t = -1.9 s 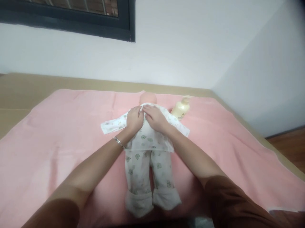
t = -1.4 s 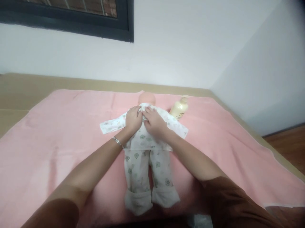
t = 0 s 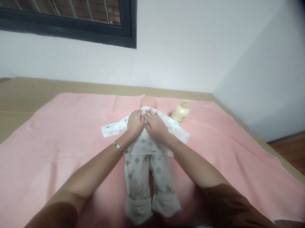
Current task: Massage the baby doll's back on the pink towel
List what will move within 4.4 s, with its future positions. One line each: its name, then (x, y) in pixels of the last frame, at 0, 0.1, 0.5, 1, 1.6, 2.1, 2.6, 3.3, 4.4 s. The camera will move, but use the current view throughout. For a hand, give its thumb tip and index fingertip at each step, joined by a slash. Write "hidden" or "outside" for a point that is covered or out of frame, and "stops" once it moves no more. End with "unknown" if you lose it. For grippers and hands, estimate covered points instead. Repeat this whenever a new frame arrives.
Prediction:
left hand: (141, 116)/(145, 114) (141, 116)/(144, 112) (149, 122)/(150, 115) (144, 116)/(145, 110) (143, 114)/(142, 109) (148, 119)/(146, 113) (144, 115)/(144, 116) (147, 118)/(147, 117) (146, 116)/(145, 111)
right hand: (148, 123)/(143, 114) (148, 122)/(143, 114) (153, 115)/(154, 108) (149, 121)/(150, 113) (149, 122)/(151, 113) (152, 114)/(154, 111) (151, 119)/(153, 116) (153, 115)/(154, 115) (153, 112)/(153, 114)

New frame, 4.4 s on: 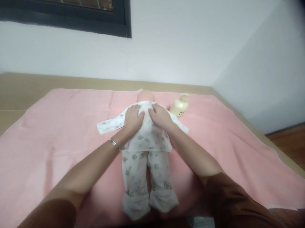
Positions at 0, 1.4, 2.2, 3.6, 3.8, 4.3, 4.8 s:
left hand: (143, 112)/(142, 106) (142, 112)/(142, 108) (146, 114)/(147, 107) (150, 83)/(168, 87) (141, 77)/(158, 84) (108, 64)/(132, 68) (143, 79)/(162, 88)
right hand: (150, 107)/(150, 110) (148, 114)/(144, 107) (149, 118)/(140, 108) (173, 90)/(170, 94) (172, 91)/(174, 86) (174, 93)/(174, 90) (164, 89)/(163, 73)

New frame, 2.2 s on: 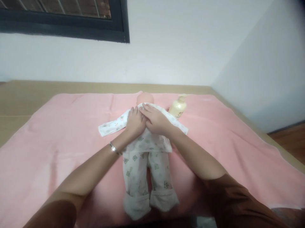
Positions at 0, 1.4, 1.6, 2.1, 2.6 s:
left hand: (146, 116)/(146, 109) (147, 87)/(165, 89) (138, 82)/(155, 87) (107, 71)/(130, 73) (139, 84)/(159, 91)
right hand: (148, 120)/(140, 110) (171, 92)/(168, 95) (170, 93)/(172, 88) (172, 95)/(172, 92) (161, 91)/(159, 77)

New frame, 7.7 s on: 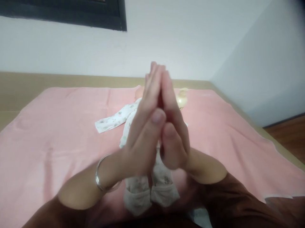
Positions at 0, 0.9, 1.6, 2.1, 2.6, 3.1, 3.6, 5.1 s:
baby doll in patterned pajamas: (145, 181) (147, 141) stops
left hand: (158, 103)/(173, 71) (139, 107)/(143, 102) (134, 108)/(139, 103) (135, 108)/(140, 103) (136, 108)/(141, 103) (136, 108)/(141, 103) (138, 108)/(142, 104) (138, 106)/(140, 108)

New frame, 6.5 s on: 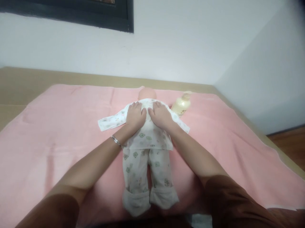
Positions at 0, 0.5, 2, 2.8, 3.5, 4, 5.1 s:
left hand: (143, 109)/(144, 109) (145, 112)/(146, 114) (142, 108)/(142, 104) (143, 108)/(142, 103) (147, 112)/(147, 107) (144, 109)/(143, 106) (144, 106)/(145, 111)
right hand: (150, 108)/(153, 104) (150, 109)/(153, 107) (147, 115)/(144, 106) (148, 109)/(149, 101) (150, 108)/(152, 106) (149, 113)/(148, 110) (148, 116)/(150, 116)

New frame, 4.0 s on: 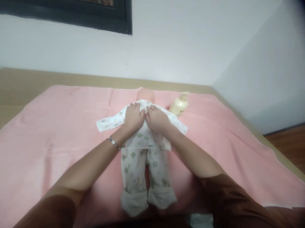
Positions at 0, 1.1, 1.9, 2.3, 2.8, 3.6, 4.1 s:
left hand: (142, 109)/(142, 107) (142, 106)/(144, 111) (144, 114)/(145, 114) (140, 109)/(142, 110) (145, 114)/(145, 111) (139, 108)/(141, 104) (139, 106)/(141, 105)
right hand: (147, 113)/(146, 111) (147, 117)/(148, 117) (147, 113)/(149, 107) (145, 116)/(146, 109) (148, 108)/(150, 105) (146, 112)/(146, 104) (143, 114)/(141, 106)

